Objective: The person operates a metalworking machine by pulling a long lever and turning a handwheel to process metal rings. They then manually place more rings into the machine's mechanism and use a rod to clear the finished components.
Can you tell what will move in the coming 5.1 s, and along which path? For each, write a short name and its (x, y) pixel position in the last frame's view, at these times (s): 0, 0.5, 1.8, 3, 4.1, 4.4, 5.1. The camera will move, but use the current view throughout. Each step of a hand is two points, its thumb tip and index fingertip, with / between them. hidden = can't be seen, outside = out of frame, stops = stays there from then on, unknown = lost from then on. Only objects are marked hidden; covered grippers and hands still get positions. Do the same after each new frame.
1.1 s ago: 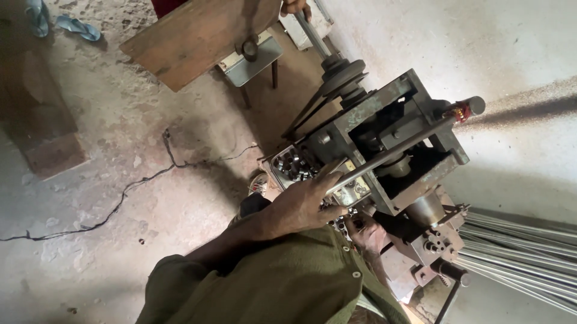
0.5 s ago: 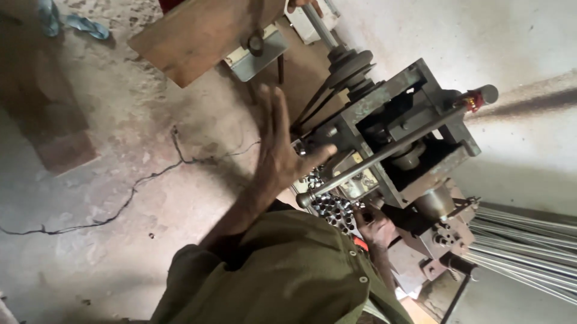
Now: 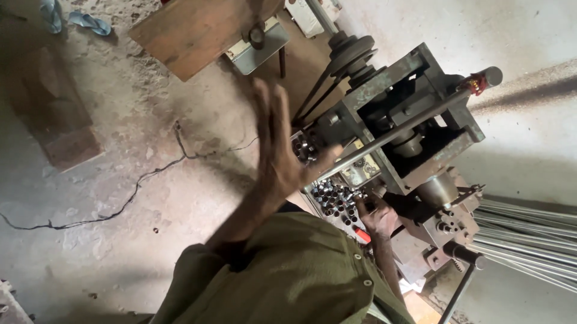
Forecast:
long metal lever: (400, 130) (402, 125) (395, 141) (395, 141) (395, 141) (395, 141) (407, 143)
left hand: (337, 146)/(274, 89) (348, 166)/(340, 138) (224, 102)/(270, 91) (108, 150)/(101, 163) (306, 125)/(237, 42) (363, 239)/(360, 163) (353, 217)/(354, 156)

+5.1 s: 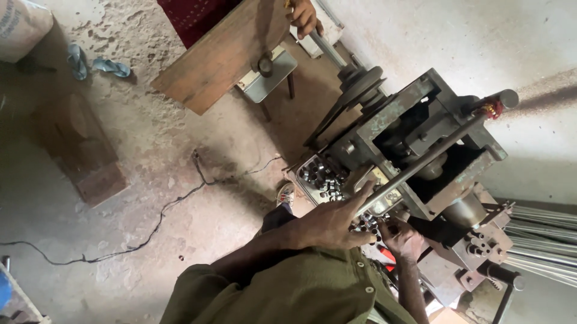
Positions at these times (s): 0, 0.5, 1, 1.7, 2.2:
long metal lever: (422, 162) (421, 163) (420, 164) (399, 216) (399, 216)
left hand: (370, 240)/(367, 176) (353, 238)/(365, 194) (349, 238)/(363, 198) (294, 207)/(256, 133) (288, 234)/(251, 160)
right hand: (379, 222)/(388, 221) (381, 222)/(390, 219) (379, 221)/(388, 216) (363, 230)/(371, 220) (364, 246)/(363, 245)

